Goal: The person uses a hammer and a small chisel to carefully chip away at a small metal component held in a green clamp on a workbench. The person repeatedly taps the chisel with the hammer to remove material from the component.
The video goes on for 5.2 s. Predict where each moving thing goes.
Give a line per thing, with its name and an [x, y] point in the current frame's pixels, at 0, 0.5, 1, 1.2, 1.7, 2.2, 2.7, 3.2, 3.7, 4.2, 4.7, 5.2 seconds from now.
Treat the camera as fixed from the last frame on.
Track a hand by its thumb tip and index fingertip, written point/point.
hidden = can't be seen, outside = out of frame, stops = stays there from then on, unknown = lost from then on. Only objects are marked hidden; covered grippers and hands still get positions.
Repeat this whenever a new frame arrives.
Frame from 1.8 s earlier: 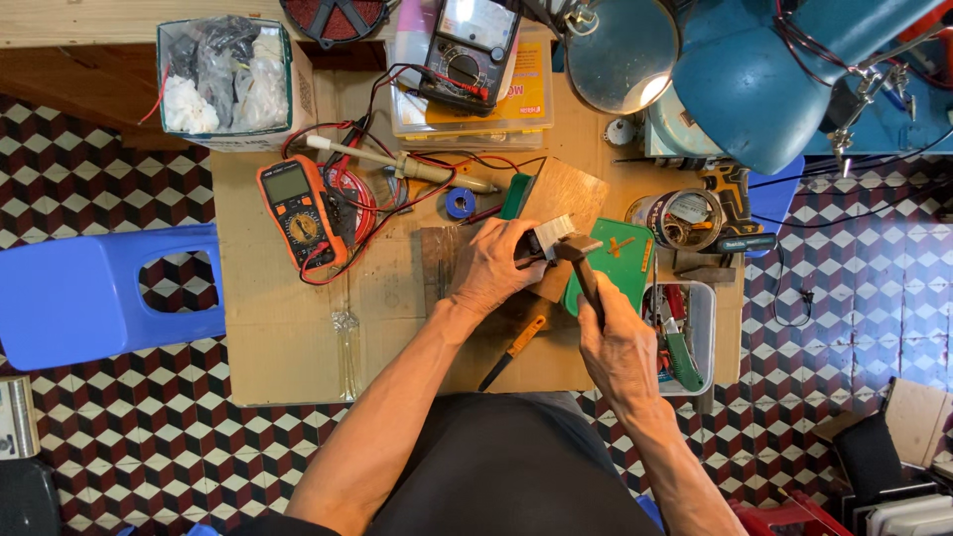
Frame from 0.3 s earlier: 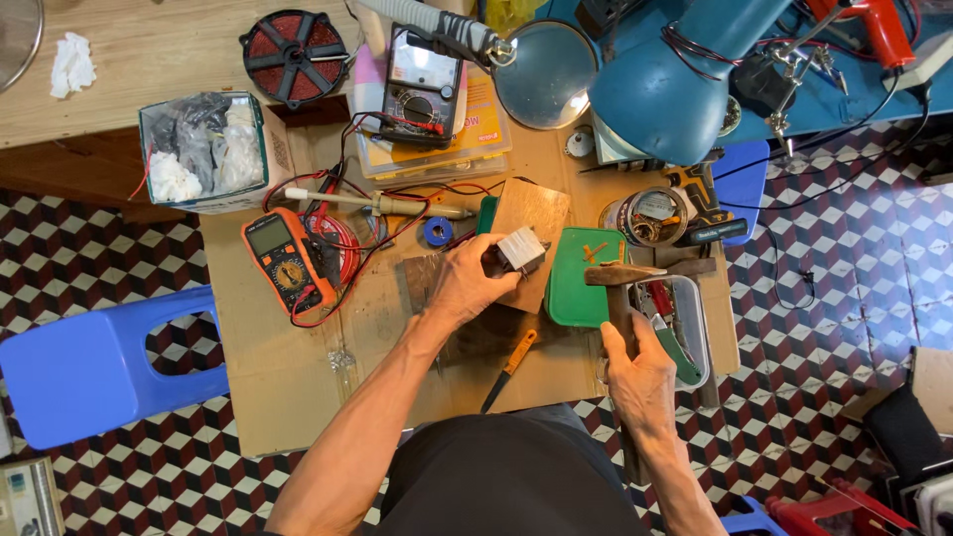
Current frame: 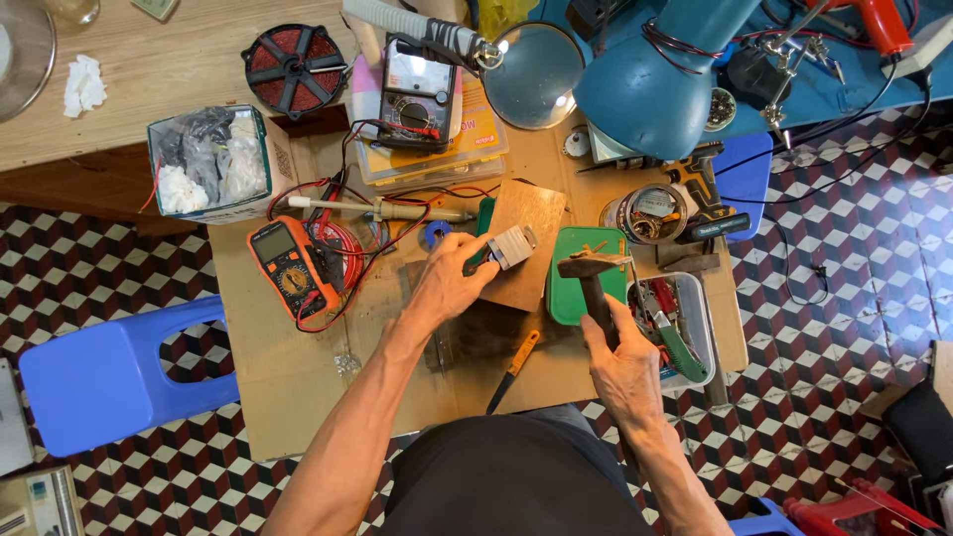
wooden-handled hammer: [602, 314] [566, 271] [545, 277] [548, 280] [562, 293] [553, 297] [550, 301] [610, 311] [627, 313] stops
left hand: [497, 267]/[488, 230] [509, 271]/[497, 241] [508, 275]/[494, 240] [504, 274]/[494, 239] [508, 274]/[492, 242] [505, 275]/[492, 243] [507, 271]/[492, 240] [520, 271]/[503, 239] [509, 270]/[514, 208] [521, 234]/[536, 229] [531, 269]/[506, 214] [527, 262]/[513, 221]
right hand: [586, 319]/[598, 294] [545, 283]/[556, 241] [532, 277]/[537, 241] [531, 282]/[535, 242] [544, 294]/[549, 260] [532, 305]/[539, 272] [533, 306]/[537, 275] [606, 317]/[614, 293] [575, 325]/[569, 306] [583, 346]/[576, 327] [582, 307]/[580, 292] [540, 262]/[548, 246]

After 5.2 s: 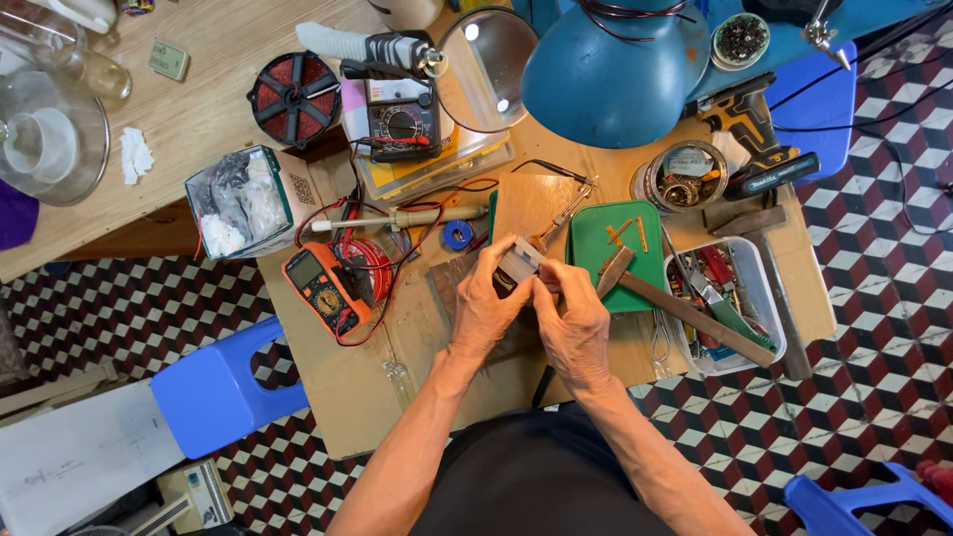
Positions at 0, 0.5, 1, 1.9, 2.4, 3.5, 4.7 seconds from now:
wooden-handled hammer: [669, 304] [669, 304] [663, 302] [610, 274] [639, 292] [586, 267] [592, 270]
right hand: [538, 282]/[545, 264] [540, 265]/[542, 255] [622, 309]/[635, 277] [570, 294]/[580, 246] [593, 315]/[603, 272] [544, 293]/[547, 254] [551, 295]/[550, 264]

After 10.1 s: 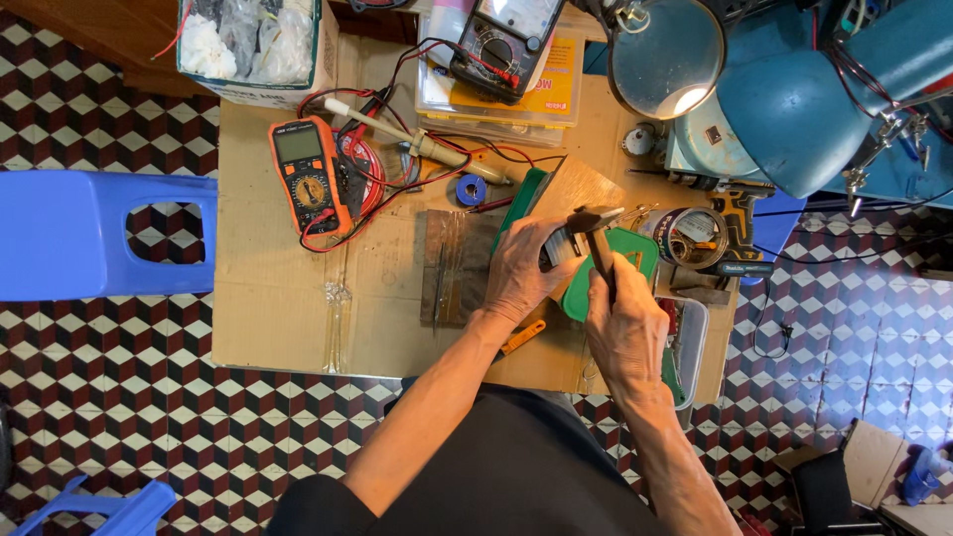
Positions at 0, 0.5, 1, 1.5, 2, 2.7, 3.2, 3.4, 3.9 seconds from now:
wooden-handled hammer: [608, 274] [608, 292] [615, 291] [618, 276] [613, 272] [608, 294] [614, 285] [610, 276] [604, 272]
right hand: [598, 279]/[609, 256] [603, 295]/[614, 272] [603, 293]/[614, 271] [603, 277]/[615, 255] [602, 279]/[613, 256] [606, 297]/[616, 275] [601, 286]/[610, 266] [599, 282]/[609, 261] [601, 278]/[609, 263]

